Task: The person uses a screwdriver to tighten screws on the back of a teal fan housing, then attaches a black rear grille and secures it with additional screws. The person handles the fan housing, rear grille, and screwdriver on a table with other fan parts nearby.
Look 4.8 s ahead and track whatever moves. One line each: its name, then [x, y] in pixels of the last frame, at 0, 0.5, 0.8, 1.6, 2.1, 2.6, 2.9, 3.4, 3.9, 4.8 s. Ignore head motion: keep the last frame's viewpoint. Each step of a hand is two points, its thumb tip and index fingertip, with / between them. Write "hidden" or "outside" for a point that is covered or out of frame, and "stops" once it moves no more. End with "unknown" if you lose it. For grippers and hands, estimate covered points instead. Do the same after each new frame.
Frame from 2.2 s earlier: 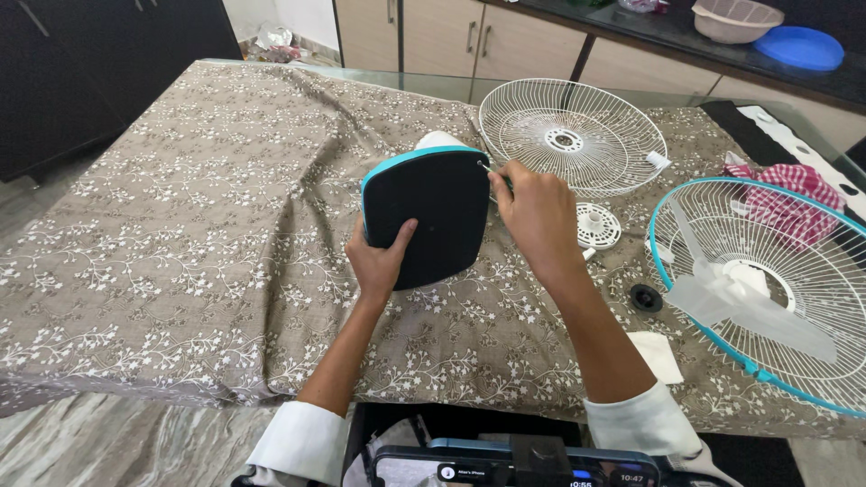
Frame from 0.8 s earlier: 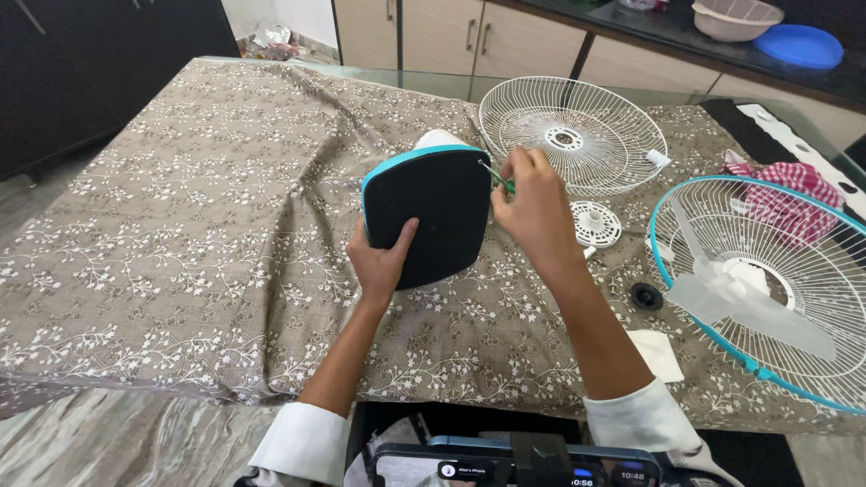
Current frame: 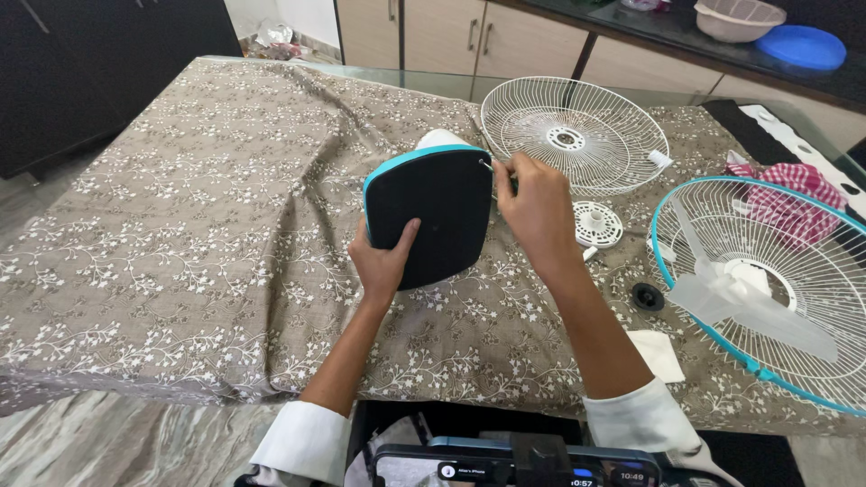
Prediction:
green-handled screwdriver: [510, 180] [509, 187] [507, 183] [501, 174] [506, 182] [509, 181] [502, 178] [503, 174] [528, 179] [529, 207]
left hand: [416, 222]/[395, 214] [417, 220]/[394, 212] [417, 221]/[395, 214] [420, 221]/[398, 210] [417, 222]/[395, 215] [418, 220]/[394, 212] [418, 220]/[395, 211] [419, 221]/[397, 213] [403, 218]/[386, 212] [369, 244]/[404, 215]
right hand: [495, 171]/[508, 180] [496, 184]/[504, 183] [498, 183]/[506, 176] [495, 170]/[504, 182] [501, 194]/[511, 176] [501, 187]/[509, 173] [493, 175]/[504, 187] [500, 165]/[506, 179] [514, 178]/[523, 197] [499, 203]/[520, 207]

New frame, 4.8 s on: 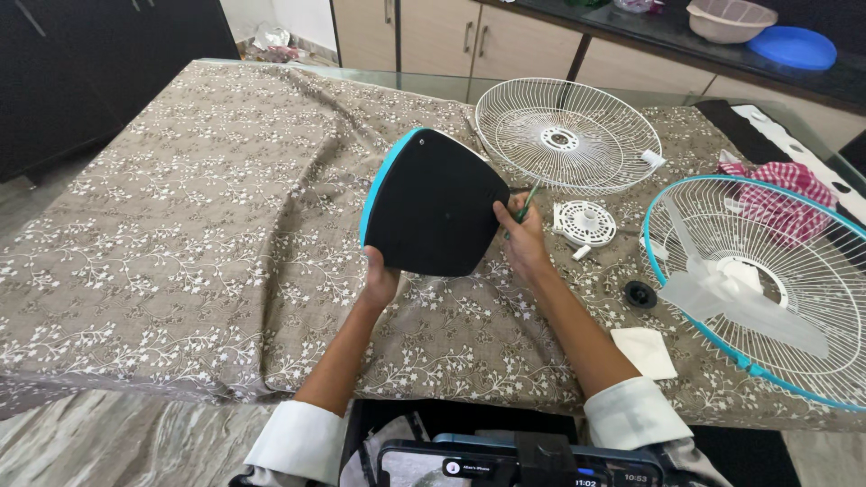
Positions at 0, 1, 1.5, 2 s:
teal fan body with black base: [432, 204] [441, 232] [436, 219] [439, 220]
green-handled screwdriver: [525, 207] [529, 194] [451, 219] [431, 265]
left hand: [366, 245]/[401, 216] [400, 268]/[419, 209] [401, 237]/[398, 206] [397, 246]/[396, 209]
right hand: [496, 204]/[517, 207] [496, 205]/[522, 197] [459, 234]/[466, 232] [429, 271]/[432, 261]

